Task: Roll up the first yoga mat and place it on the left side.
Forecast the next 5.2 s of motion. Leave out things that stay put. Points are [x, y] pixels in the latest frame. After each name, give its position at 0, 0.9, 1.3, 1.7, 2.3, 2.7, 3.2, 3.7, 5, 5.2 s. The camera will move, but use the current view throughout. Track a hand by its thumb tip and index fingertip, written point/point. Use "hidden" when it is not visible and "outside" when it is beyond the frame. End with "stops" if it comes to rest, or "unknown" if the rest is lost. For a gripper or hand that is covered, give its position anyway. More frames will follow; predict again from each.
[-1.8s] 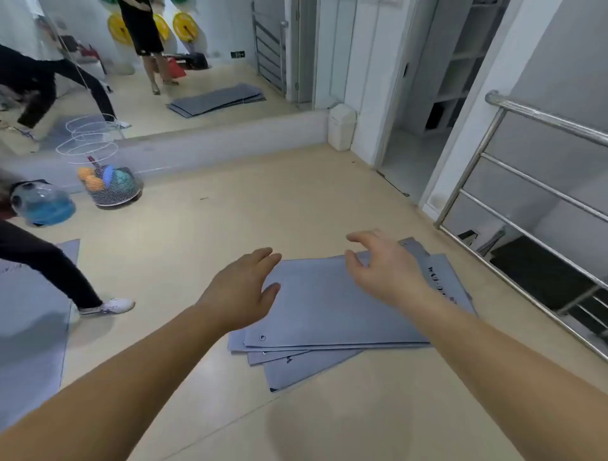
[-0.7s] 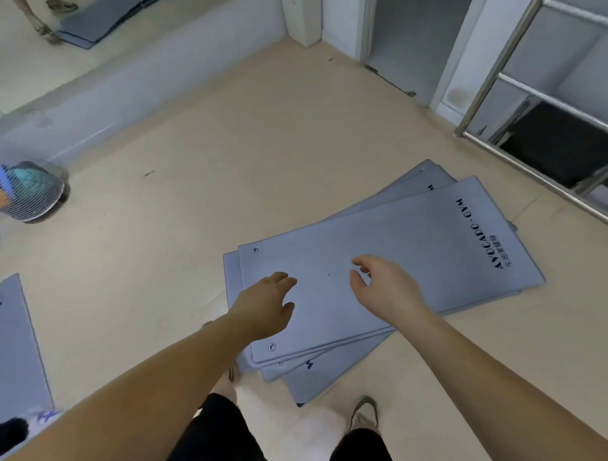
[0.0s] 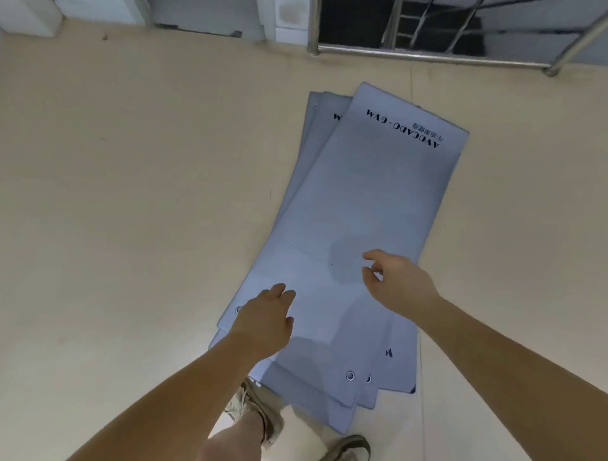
grey-blue yoga mat with black underside: [350, 233] [350, 233] [331, 269] [328, 268] [338, 276] [344, 266] [341, 269] [338, 274] stops
left hand: [290, 312]/[291, 288] [282, 334]/[294, 317] [271, 361]/[293, 332] [280, 348]/[276, 344] [313, 346]/[305, 341] [305, 353]/[320, 323] [305, 346]/[316, 314] [295, 344]/[310, 321] [290, 325]/[304, 297] [292, 326]/[301, 302]
right hand: [366, 268]/[364, 254] [317, 331]/[316, 320] [301, 348]/[306, 337] [294, 363]/[296, 354] [333, 352]/[331, 353] [341, 324]/[348, 316] [325, 357]/[338, 320] [324, 361]/[331, 326] [322, 342]/[335, 303] [326, 338]/[335, 305]

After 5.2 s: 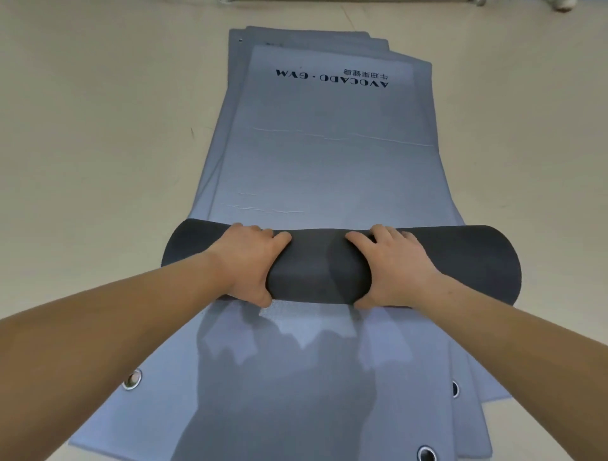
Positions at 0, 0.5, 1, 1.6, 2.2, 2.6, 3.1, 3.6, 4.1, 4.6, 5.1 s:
grey-blue yoga mat with black underside: [328, 238] [326, 285] [320, 252] [318, 227] [347, 300] [319, 274] [291, 246] [295, 233] [310, 236] [269, 220] [233, 210]
left hand: [268, 303]/[277, 252] [269, 334]/[289, 299] [286, 301]/[272, 259] [258, 298]/[266, 218] [286, 361]/[292, 324] [245, 289]/[232, 259] [253, 348]/[223, 258] [230, 303]/[220, 250] [256, 305]/[254, 290] [266, 314]/[225, 247] [186, 281]/[186, 234]
right hand: [352, 309]/[349, 237] [386, 333]/[347, 254] [333, 297]/[322, 229] [325, 302]/[321, 212] [381, 299]/[337, 247] [329, 319]/[302, 225] [280, 223]/[301, 209] [292, 253]/[322, 208] [329, 229]/[334, 196] [233, 210]/[257, 170] [235, 244]/[272, 212]

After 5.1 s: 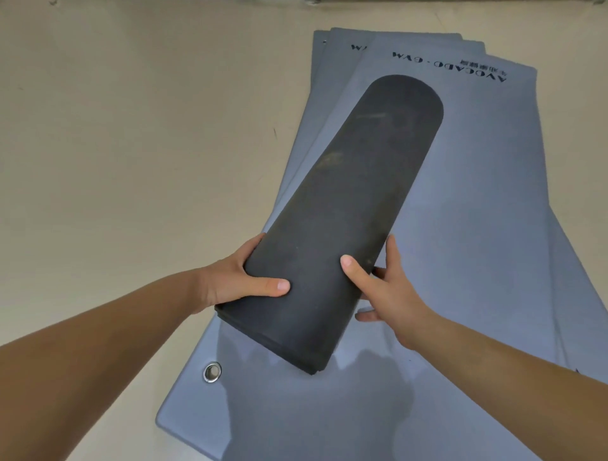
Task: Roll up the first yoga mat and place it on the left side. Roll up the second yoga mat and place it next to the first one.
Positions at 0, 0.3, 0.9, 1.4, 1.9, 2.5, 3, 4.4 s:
grey-blue yoga mat with black underside: [337, 219] [339, 213] [312, 224] [110, 245] outside outside outside [148, 177]
left hand: [287, 288]/[280, 237] [274, 283]/[278, 243] [275, 296]/[265, 250] [111, 333]/[110, 295] outside outside outside [224, 346]/[233, 311]
right hand: [341, 257]/[376, 225] [320, 303]/[358, 241] [279, 310]/[356, 247] [128, 343]/[186, 245] outside outside outside [249, 310]/[260, 297]

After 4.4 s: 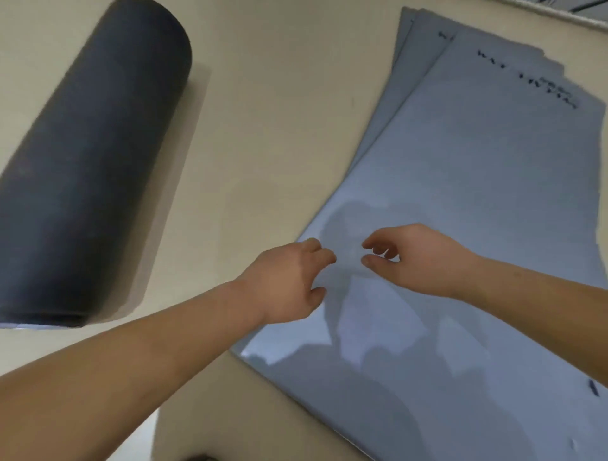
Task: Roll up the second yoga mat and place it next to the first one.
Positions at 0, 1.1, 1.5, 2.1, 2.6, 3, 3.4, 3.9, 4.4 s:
grey-blue yoga mat with black underside: [465, 219] [525, 255] [569, 239] [594, 238] [550, 237] [538, 236] [554, 247] [597, 314] [553, 294]
left hand: [325, 284]/[332, 256] [473, 335]/[451, 302] [475, 319]/[485, 263] [436, 305]/[516, 251] [445, 296]/[487, 236] [408, 286]/[463, 237] [429, 287]/[461, 257] [477, 368]/[479, 356] [482, 280]/[463, 247]
right hand: [361, 257]/[361, 249] [502, 400]/[500, 383] [529, 275]/[536, 269] [525, 352]/[527, 259] [499, 346]/[518, 258] [484, 344]/[514, 264] [523, 353]/[514, 292] [602, 421]/[535, 358] [545, 410]/[542, 309]

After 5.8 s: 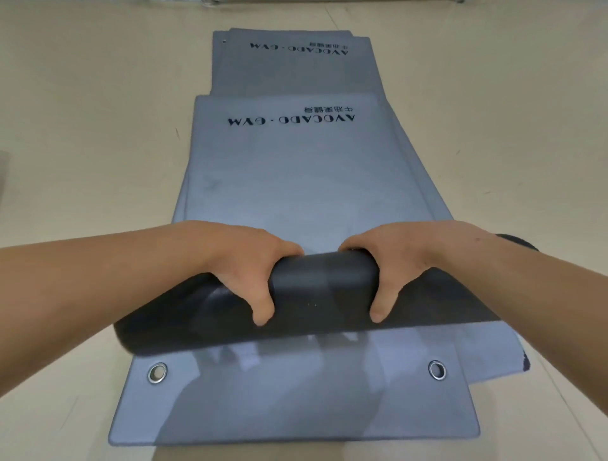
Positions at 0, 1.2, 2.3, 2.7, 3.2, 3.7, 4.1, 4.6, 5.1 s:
grey-blue yoga mat with black underside: [318, 266] [303, 239] [271, 273] [266, 256] [264, 241] [246, 277] [228, 257] [221, 252] [149, 263]
left hand: [264, 321]/[296, 278] [263, 302]/[263, 227] [221, 264]/[203, 235] [247, 341]/[219, 241] [234, 297]/[211, 251] [197, 299]/[198, 289] [197, 328]/[177, 282] [167, 311]/[169, 262] [125, 317]/[107, 279]
right hand: [374, 323]/[345, 266] [316, 297]/[301, 214] [278, 260]/[263, 197] [247, 227]/[271, 214] [293, 286]/[270, 203] [241, 252]/[267, 203] [206, 216]/[221, 197] [242, 294]/[272, 240] [147, 294]/[210, 217]

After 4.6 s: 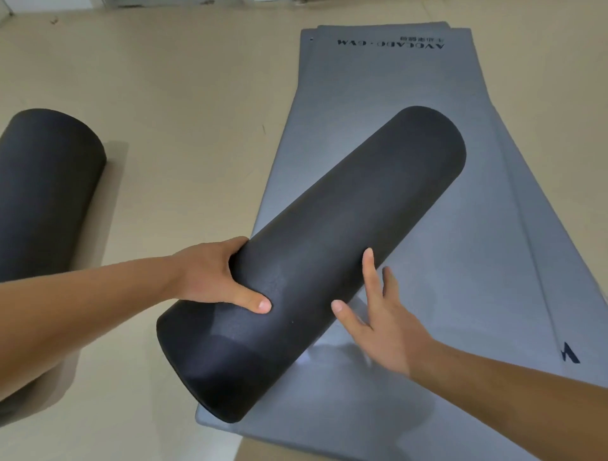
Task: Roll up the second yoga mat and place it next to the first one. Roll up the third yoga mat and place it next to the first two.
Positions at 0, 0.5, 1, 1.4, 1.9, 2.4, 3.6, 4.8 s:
grey-blue yoga mat with black underside: [318, 257] [183, 266] [3, 277] outside outside outside [230, 205] [230, 205]
grey-blue yoga mat with black underside: [437, 257] [437, 257] [437, 257] [437, 257] [437, 257] [437, 257] [384, 259] [435, 208]
left hand: [269, 310]/[265, 260] [232, 310]/[212, 268] [93, 300]/[59, 290] [76, 325]/[44, 313] [77, 343]/[29, 314] [90, 338]/[34, 308] outside/[349, 387] [486, 317]/[497, 285]
right hand: [336, 302]/[371, 250] [251, 290]/[309, 219] [135, 287]/[189, 224] [95, 284]/[137, 217] [81, 306]/[80, 245] [92, 293]/[109, 246] [412, 395]/[406, 369] [518, 268]/[503, 272]

